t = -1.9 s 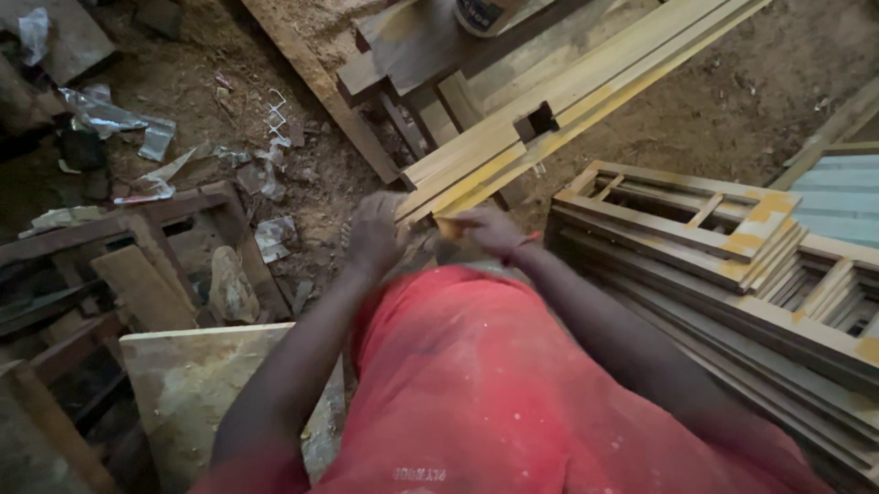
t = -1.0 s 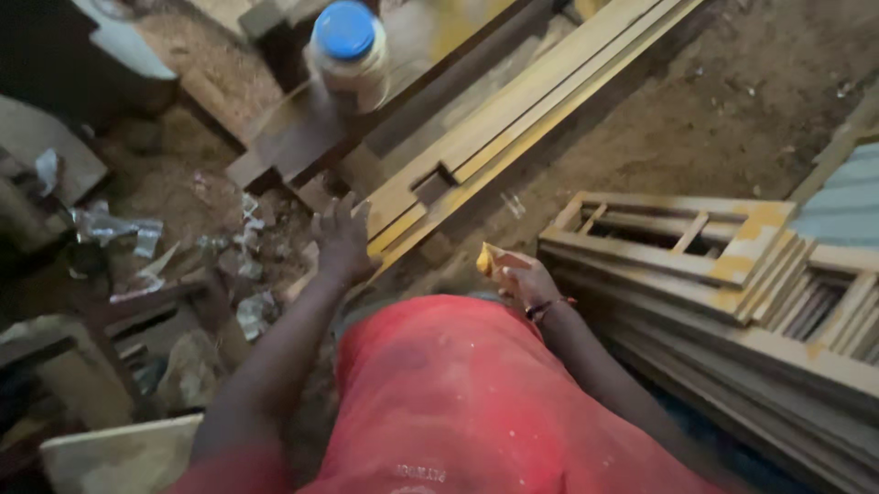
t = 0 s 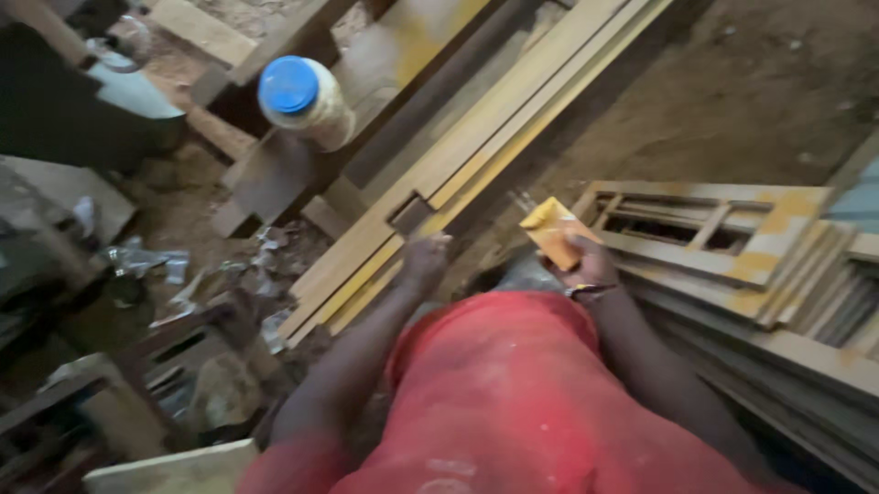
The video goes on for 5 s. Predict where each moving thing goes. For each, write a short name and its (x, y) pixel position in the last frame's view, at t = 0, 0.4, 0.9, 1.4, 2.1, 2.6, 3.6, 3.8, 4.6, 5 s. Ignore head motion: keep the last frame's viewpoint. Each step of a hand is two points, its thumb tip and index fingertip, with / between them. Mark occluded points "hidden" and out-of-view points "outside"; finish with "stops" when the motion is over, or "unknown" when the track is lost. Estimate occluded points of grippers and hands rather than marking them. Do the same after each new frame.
orange and white putty scraper card: (555, 232) (565, 165) (636, 122) (618, 99) (567, 99) (557, 96) (601, 65) (606, 42) (650, 5) outside
left hand: (448, 239)/(447, 247) (481, 235)/(483, 229) (563, 176)/(561, 173) (514, 108)/(507, 118) (505, 87)/(488, 67) (503, 89)/(489, 74) (505, 91)/(489, 75) (503, 92)/(487, 76) (504, 96)/(484, 81) (539, 74)/(518, 61)
right hand: (573, 234)/(561, 220) (580, 167)/(570, 157) (663, 117)/(633, 108) (651, 75)/(609, 86) (571, 112)/(567, 89) (558, 108)/(553, 83) (607, 74)/(601, 56) (614, 57)/(605, 37) (659, 12)/outside outside

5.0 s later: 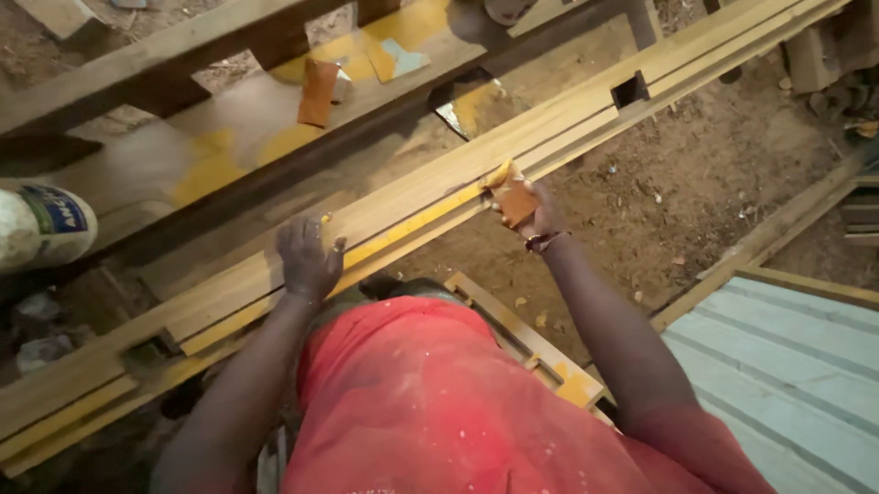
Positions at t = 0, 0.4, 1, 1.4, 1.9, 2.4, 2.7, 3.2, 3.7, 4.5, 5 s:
orange and white putty scraper card: (511, 193) (494, 200) (527, 175) (548, 165) (565, 136) (565, 133) (563, 140) (523, 161) (465, 197) (373, 251) (322, 286)
left hand: (343, 239)/(322, 218) (398, 240)/(387, 215) (413, 244)/(404, 222) (420, 240)/(412, 220) (413, 252)/(407, 234) (371, 266)/(369, 248) (359, 270)/(361, 253) (347, 263)/(347, 246) (305, 265)/(305, 246) (276, 268)/(277, 251) (275, 274)/(274, 260)
right hand: (513, 189)/(498, 185) (497, 209)/(496, 187) (531, 196)/(530, 178) (551, 181)/(552, 162) (562, 137)/(572, 138) (574, 132)/(571, 129) (567, 144)/(567, 136) (533, 163)/(522, 154) (479, 203)/(466, 194) (382, 261)/(383, 254) (317, 306)/(331, 294)

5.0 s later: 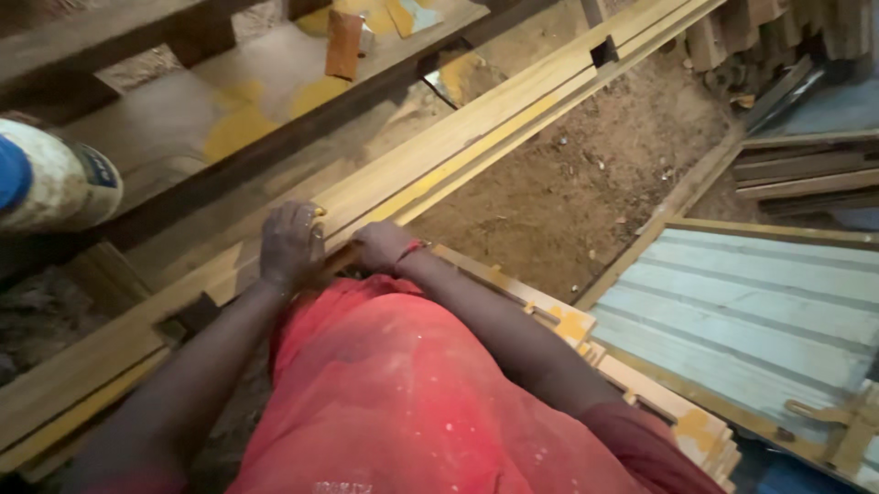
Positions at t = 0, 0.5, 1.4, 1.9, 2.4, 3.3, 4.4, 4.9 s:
orange and white putty scraper card: (356, 244) (446, 231) (540, 219) (583, 208) (615, 198) (601, 81) (601, 82) (583, 87)
left hand: (321, 229)/(320, 214) (349, 251)/(328, 198) (472, 165)/(474, 117) (520, 136)/(520, 96) (570, 97)/(590, 73) (564, 62)/(563, 30) (559, 66)/(558, 39) (558, 56)/(555, 32)
right hand: (355, 264)/(363, 253) (460, 236)/(450, 222) (545, 223)/(537, 210) (599, 207)/(582, 200) (625, 204)/(622, 186) (600, 101)/(599, 77) (603, 92)/(599, 73) (596, 104)/(585, 90)

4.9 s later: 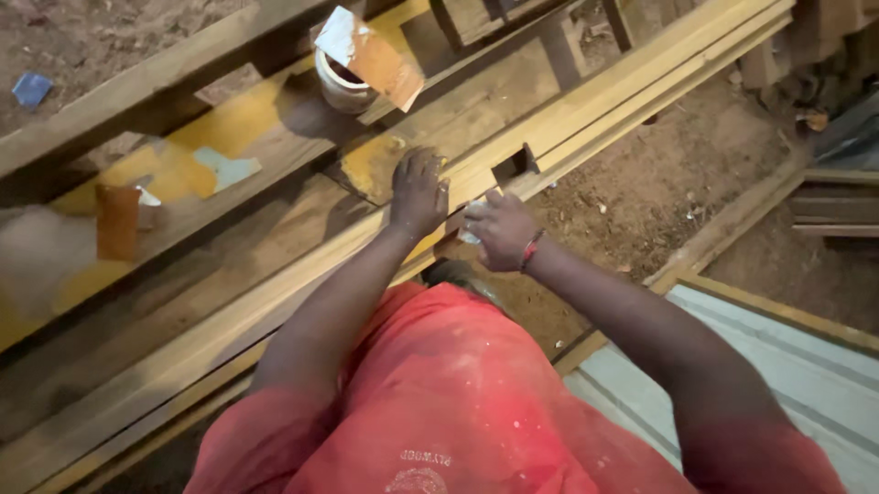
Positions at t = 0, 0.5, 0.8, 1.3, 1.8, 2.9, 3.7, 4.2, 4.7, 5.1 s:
orange and white putty scraper card: (471, 226) (518, 204) (523, 208) (540, 267) (508, 241) (445, 248) (416, 272) (444, 276) (484, 245) (471, 255)
pale blue scrap with yellow putty: (213, 173) (213, 173) (213, 173) (213, 173) (213, 173) (219, 155) (374, 240) (401, 247) (373, 228) (269, 148)
left hand: (444, 183)/(438, 156) (451, 210)/(439, 162) (450, 242)/(451, 184) (501, 191)/(520, 164) (357, 233)/(356, 226) (219, 169)/(187, 137) (366, 231)/(375, 233) (382, 229)/(394, 224) (355, 206)/(369, 200) (270, 142)/(263, 129)
right hand: (485, 250)/(474, 230) (526, 231)/(515, 212) (536, 226)/(524, 201) (570, 262)/(534, 248) (534, 231)/(494, 223) (472, 244)/(434, 229) (431, 300)/(415, 261) (441, 299)/(434, 271) (532, 252)/(478, 205) (506, 257)/(461, 219)

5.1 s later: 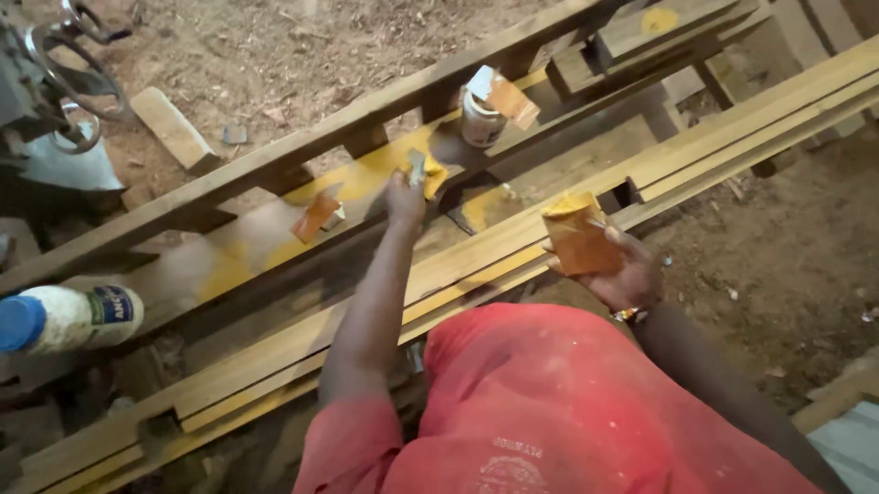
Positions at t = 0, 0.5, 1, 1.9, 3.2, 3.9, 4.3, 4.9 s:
orange and white putty scraper card: (580, 235) (596, 251) (663, 252) (669, 205) (692, 185) (721, 179) (740, 161) (761, 156)
left hand: (423, 173)/(419, 166) (388, 183)/(385, 177) (502, 222)/(507, 202) (625, 218)/(630, 200) (634, 193)/(642, 179) (667, 188)/(674, 173) (655, 189)/(633, 191) (688, 175)/(686, 173)
right hand: (612, 228)/(571, 209) (637, 251)/(596, 231) (699, 254)/(662, 237) (657, 234)/(664, 202) (695, 202)/(695, 179) (720, 189)/(719, 167) (742, 178)/(739, 155) (766, 169)/(763, 149)

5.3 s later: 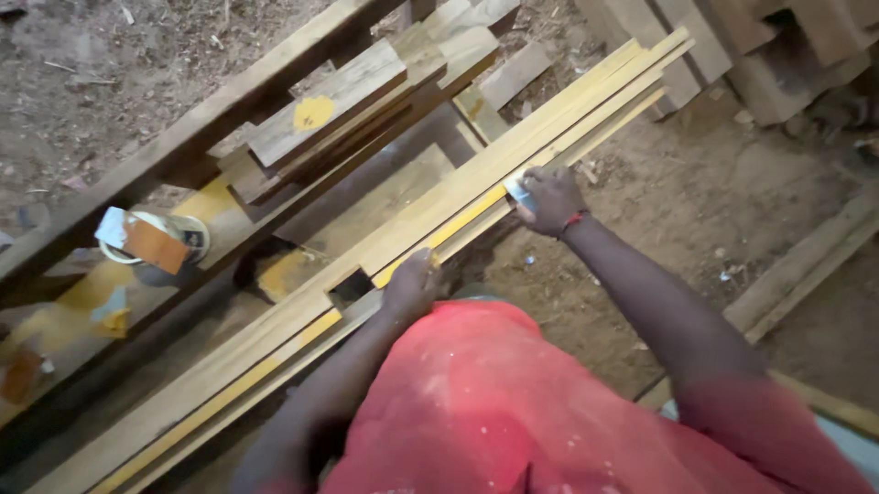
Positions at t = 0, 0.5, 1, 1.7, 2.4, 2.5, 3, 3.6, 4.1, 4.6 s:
orange and white putty scraper card: (521, 191) (550, 166) (588, 127) (585, 124) (550, 159) (539, 166) (475, 218) (406, 273) (445, 297) (496, 296)
left hand: (443, 265)/(433, 266) (448, 256)/(438, 267) (443, 248)/(433, 258) (396, 271)/(390, 284) (372, 275)/(366, 289) (363, 278)/(362, 290) (333, 280)/(336, 293) (320, 280)/(333, 297) (353, 291)/(354, 273) (370, 295)/(379, 270)
right hand: (520, 213)/(521, 190) (556, 184)/(555, 163) (597, 144)/(592, 136) (594, 118)/(600, 119) (556, 166)/(549, 157) (546, 178)/(539, 169) (489, 231)/(484, 225) (407, 285)/(414, 276) (448, 310)/(441, 290) (496, 304)/(493, 284)

